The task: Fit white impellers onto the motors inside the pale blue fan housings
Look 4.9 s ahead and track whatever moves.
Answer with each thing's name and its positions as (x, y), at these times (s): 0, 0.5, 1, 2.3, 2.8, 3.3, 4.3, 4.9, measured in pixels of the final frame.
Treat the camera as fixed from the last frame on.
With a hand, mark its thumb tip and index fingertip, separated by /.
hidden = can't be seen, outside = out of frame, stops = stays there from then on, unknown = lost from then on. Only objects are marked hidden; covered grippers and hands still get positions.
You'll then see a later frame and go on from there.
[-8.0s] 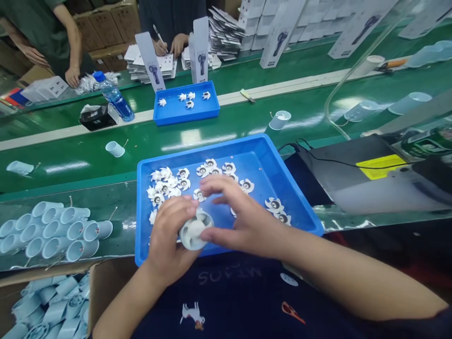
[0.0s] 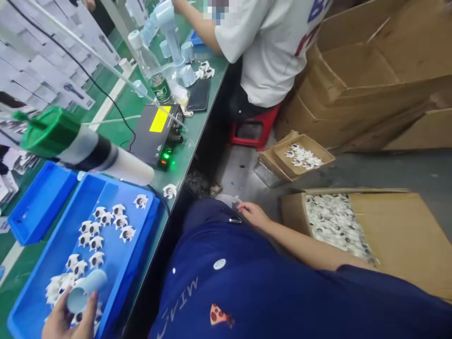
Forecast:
pale blue fan housing: hidden hidden (66, 307) outside outside (74, 303) (82, 290) (71, 310)
white dispenser tube with green cap: (83, 148) (83, 148) (83, 148) (83, 148) (83, 148) (96, 157) outside (78, 159)
right hand: (235, 205)/(237, 206) (238, 202)/(239, 203) (196, 204)/(193, 206) (117, 262)/(121, 260) unknown

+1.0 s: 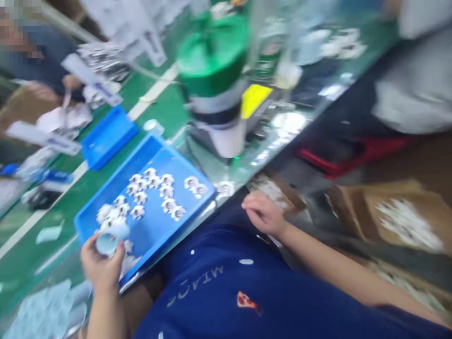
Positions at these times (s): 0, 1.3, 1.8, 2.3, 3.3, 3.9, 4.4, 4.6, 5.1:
pale blue fan housing: (112, 238) (77, 268) (76, 265) (106, 248) (115, 257) (88, 258) (33, 293) (18, 316) (56, 300)
white impeller: hidden (150, 223) (147, 224) (147, 224) (147, 224) (147, 224) (147, 224) (147, 228) (113, 247)
white dispenser tube with green cap: (218, 89) (218, 89) (218, 89) (245, 141) (73, 157) (186, 123) (68, 242) stops
left hand: (120, 242)/(100, 234) (111, 264)/(95, 243) (112, 254)/(97, 240) (136, 244)/(124, 224) (150, 250)/(138, 233) (125, 249)/(117, 230) (88, 260)/(68, 260) (87, 270)/(60, 274) (101, 277)/(84, 266)
right hand: (242, 210)/(238, 210) (150, 221)/(153, 219) unknown

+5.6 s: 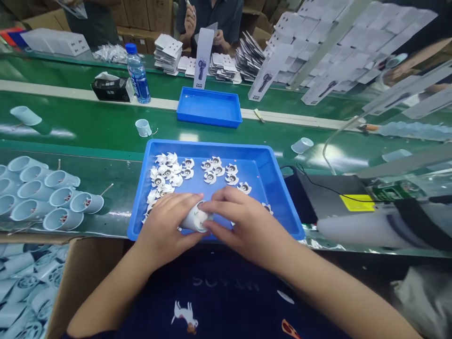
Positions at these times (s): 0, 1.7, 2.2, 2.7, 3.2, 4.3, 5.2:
pale blue fan housing: (195, 216) (213, 125) (222, 133) stops
pale blue fan housing: (143, 127) (143, 127) (160, 108) (226, 216) (256, 248) (118, 188) (157, 199)
white dispenser tube with green cap: (392, 226) hidden hidden outside outside (354, 221) (354, 221)
left hand: (203, 224)/(202, 199) (210, 123)/(205, 118) (166, 114)/(158, 108) (233, 227)/(239, 196) (300, 265)/(276, 241) (145, 193)/(108, 175) (170, 209)/(157, 180)

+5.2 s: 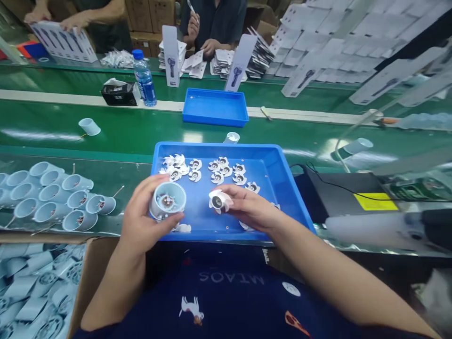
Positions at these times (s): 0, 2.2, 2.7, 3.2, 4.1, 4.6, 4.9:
pale blue fan housing: (168, 201) (201, 138) stops
pale blue fan housing: (100, 204) (100, 204) (117, 184) (274, 233) (259, 234) (179, 192) (180, 195)
white impeller: (277, 208) (277, 208) (277, 208) (277, 208) (277, 208) (277, 208) (270, 198)
white dispenser tube with green cap: (403, 231) hidden hidden hidden outside (449, 198) (449, 198)
left hand: (182, 210)/(169, 182) (141, 179)/(137, 167) (123, 189)/(114, 162) (274, 244)/(285, 217) (266, 254)/(263, 202) (194, 196)/(182, 181) (194, 197)/(182, 184)

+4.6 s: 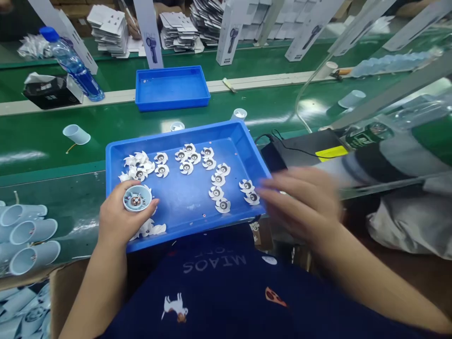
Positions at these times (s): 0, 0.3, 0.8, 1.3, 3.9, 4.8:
pale blue fan housing: (137, 199) (139, 202) (137, 203) (167, 220) (190, 120) (190, 120)
pale blue fan housing: (76, 135) (76, 135) (76, 135) (76, 135) (93, 115) (228, 236)
white impeller: (246, 186) (239, 177) (234, 173) (229, 176) hidden hidden
white dispenser tube with green cap: (378, 162) (378, 162) (378, 162) (378, 162) (414, 185) (346, 132)
left hand: (156, 199)/(140, 186) (156, 200)/(141, 188) (157, 202)/(142, 188) (177, 224)/(167, 200) (107, 127)/(91, 119) (256, 243)/(235, 229)
right hand: (251, 189)/(237, 181) (244, 179)/(240, 176) (238, 173)/(234, 172) (228, 184)/(223, 176) (374, 193)/(361, 162) unknown

